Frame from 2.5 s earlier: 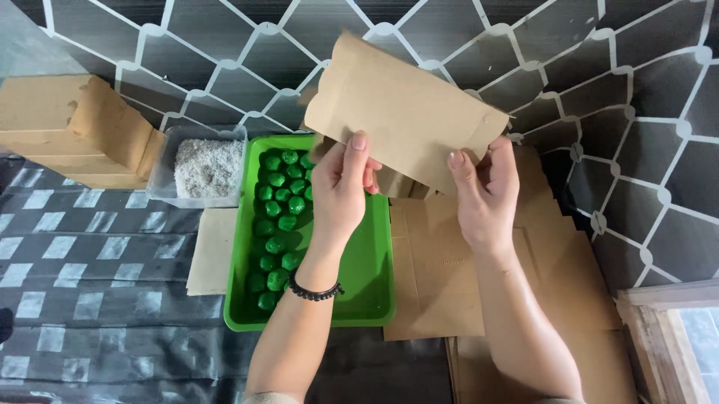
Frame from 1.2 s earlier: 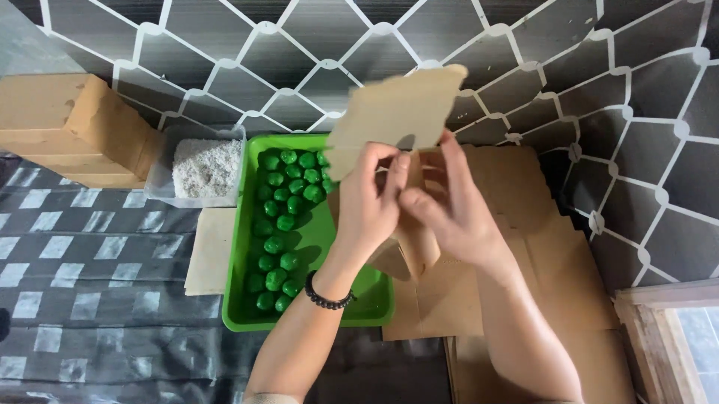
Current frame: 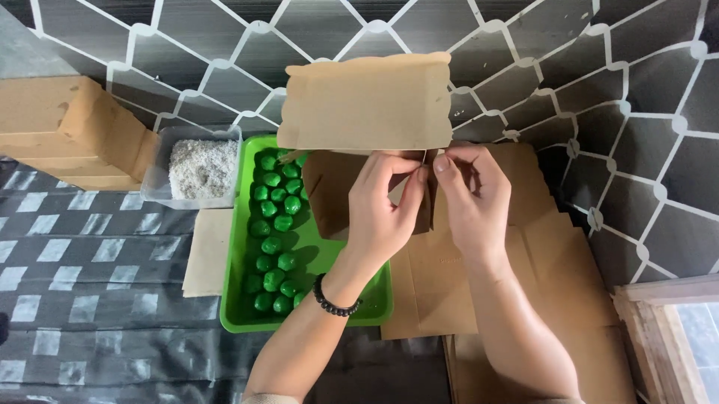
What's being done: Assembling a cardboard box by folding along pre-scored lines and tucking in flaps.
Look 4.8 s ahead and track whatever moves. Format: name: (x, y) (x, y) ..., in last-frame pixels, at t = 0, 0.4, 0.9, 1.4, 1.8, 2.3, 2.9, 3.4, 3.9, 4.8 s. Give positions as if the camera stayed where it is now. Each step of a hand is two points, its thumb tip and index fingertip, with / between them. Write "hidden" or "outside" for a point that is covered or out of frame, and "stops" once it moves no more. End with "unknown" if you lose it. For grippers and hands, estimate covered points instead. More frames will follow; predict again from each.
brown cardboard box with scalloped lid: (368, 140) (358, 134) (359, 133) (353, 129) (365, 137) (370, 130) (369, 130) (376, 128) (376, 126) (390, 130)
left hand: (424, 168)/(419, 168) (414, 164)/(411, 162) (415, 166)/(410, 163) (411, 166)/(407, 160) (425, 172)/(420, 168) (421, 168)/(420, 163) (418, 175)/(413, 172) (426, 171)/(422, 163) (422, 169)/(422, 158) (413, 166)/(418, 163)
right hand: (442, 159)/(442, 164) (429, 159)/(433, 157) (448, 153)/(440, 161) (446, 159)/(436, 166) (460, 156)/(445, 163) (452, 162)/(447, 160) (442, 164)/(433, 164) (451, 163)/(446, 169) (448, 164)/(446, 162) (438, 173)/(437, 170)

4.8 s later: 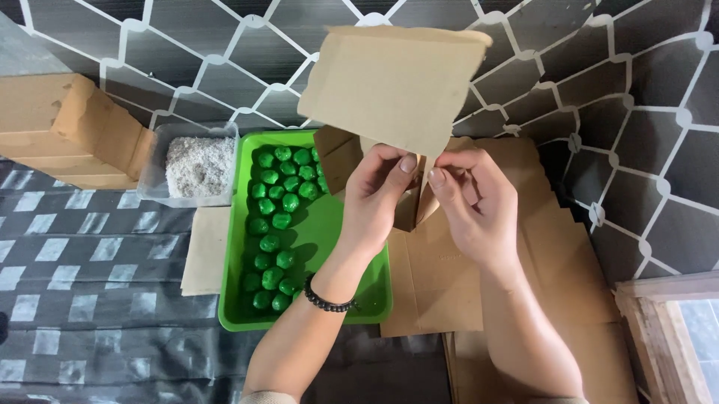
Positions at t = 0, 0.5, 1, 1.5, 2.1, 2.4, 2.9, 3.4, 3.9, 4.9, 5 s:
brown cardboard box with scalloped lid: (388, 126) (385, 133) (381, 137) (431, 163) (438, 175) (437, 190) (439, 192) (410, 152) (383, 153) (374, 141) (377, 148)
left hand: (412, 162)/(417, 159) (425, 171)/(426, 170) (429, 174)/(432, 170) (407, 173)/(409, 177) (442, 196)/(424, 174) (416, 182)/(416, 170) (423, 188)/(432, 175) (425, 193)/(438, 175) (435, 199)/(428, 187) (408, 179)/(400, 173) (410, 174)/(403, 175)
right hand: (437, 170)/(436, 166) (454, 171)/(450, 170) (463, 177)/(468, 185) (440, 179)/(449, 143) (457, 167)/(449, 157) (459, 176)/(443, 168) (466, 181)/(457, 175) (455, 192)/(465, 175) (468, 189)/(465, 186) (485, 173)/(486, 173) (471, 175)/(469, 178)

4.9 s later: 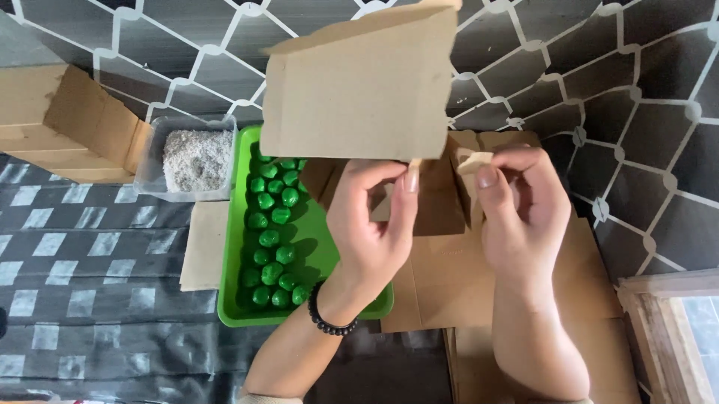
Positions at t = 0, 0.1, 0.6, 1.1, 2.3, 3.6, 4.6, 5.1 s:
brown cardboard box with scalloped lid: (373, 137) (377, 144) (381, 160) (416, 238) (426, 236) (403, 180) (372, 169) (378, 144)
left hand: (409, 177)/(401, 171) (411, 171)/(404, 172) (427, 175)/(429, 157) (418, 205)/(416, 205) (410, 191)/(416, 188) (440, 189)/(429, 165) (409, 156)/(408, 150) (421, 181)/(429, 173)
right hand: (488, 170)/(489, 170) (473, 172)/(471, 174) (458, 167)/(455, 168) (445, 202)/(449, 197) (447, 189)/(440, 186) (478, 160)/(475, 155) (441, 166)/(445, 169) (444, 178)/(450, 181)

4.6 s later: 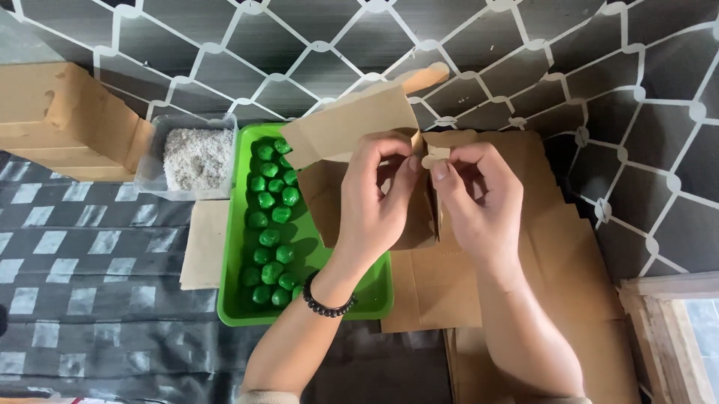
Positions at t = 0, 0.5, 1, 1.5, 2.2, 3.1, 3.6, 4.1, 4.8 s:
brown cardboard box with scalloped lid: (373, 168) (379, 143) (352, 159) (389, 123) (388, 118) (391, 117) (413, 107) (405, 115) (409, 150)
left hand: (410, 155)/(410, 149) (423, 181)/(431, 172) (373, 150)/(379, 159) (431, 170)/(422, 174) (431, 175)/(427, 165) (432, 164)/(436, 154) (422, 166)/(429, 156) (412, 161)/(418, 147) (428, 171)/(441, 171)
right hand: (443, 165)/(446, 168) (446, 178)/(452, 180) (390, 200)/(397, 197) (454, 167)/(462, 170) (455, 170)/(460, 173) (455, 165)/(453, 172) (453, 161)/(463, 161) (440, 169)/(449, 156) (450, 156)/(437, 144)

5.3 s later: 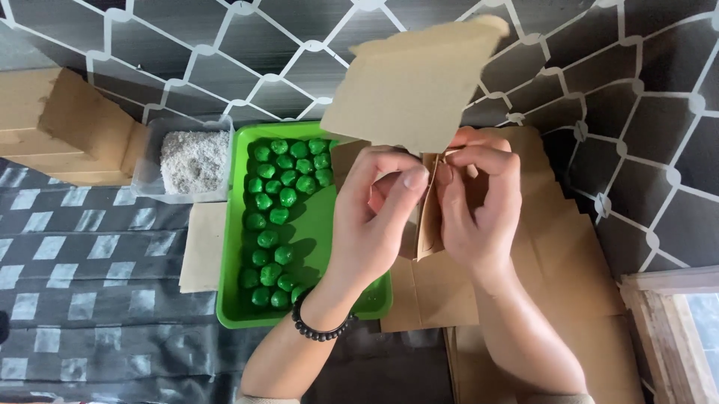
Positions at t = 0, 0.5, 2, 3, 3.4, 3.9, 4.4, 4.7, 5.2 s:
brown cardboard box with scalloped lid: (410, 146) (409, 141) (413, 136) (389, 135) (365, 172) (356, 180) (454, 132) (447, 125) (434, 131)
left hand: (416, 172)/(421, 171) (417, 166)/(422, 164) (395, 154)/(398, 157) (417, 179)/(422, 173) (441, 192)/(446, 182) (431, 194)/(436, 177) (373, 220)/(373, 203) (452, 197)/(416, 119) (428, 189)/(416, 139)
right hand: (452, 162)/(460, 158) (444, 176)/(452, 172) (427, 167)/(422, 158) (429, 185)/(463, 154) (450, 188)/(477, 176) (464, 178)/(465, 173) (542, 121)/(545, 124) (523, 122)/(532, 119) (488, 121)/(485, 142)

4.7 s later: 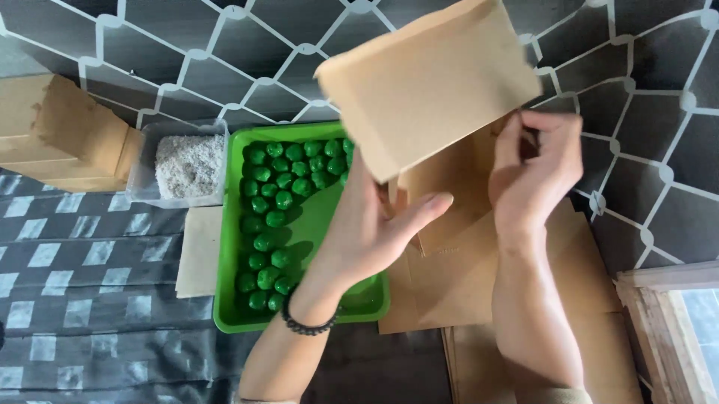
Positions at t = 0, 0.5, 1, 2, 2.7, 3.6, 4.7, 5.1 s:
brown cardboard box with scalloped lid: (440, 126) (428, 132) (421, 133) (433, 126) (434, 121) (461, 149) (488, 113) (498, 114)
left hand: (446, 198)/(410, 120) (423, 189)/(411, 140) (415, 186)/(405, 138) (357, 142)/(335, 119) (337, 143)/(344, 126) (403, 157)/(401, 160) (411, 162)/(397, 153) (395, 155)/(391, 150)
right hand: (516, 122)/(525, 118) (481, 120)/(479, 142) (481, 127)/(493, 168) (489, 121)/(522, 82) (462, 213)/(450, 194) (476, 145)/(468, 166) (439, 155)/(434, 158) (425, 159)/(426, 159)

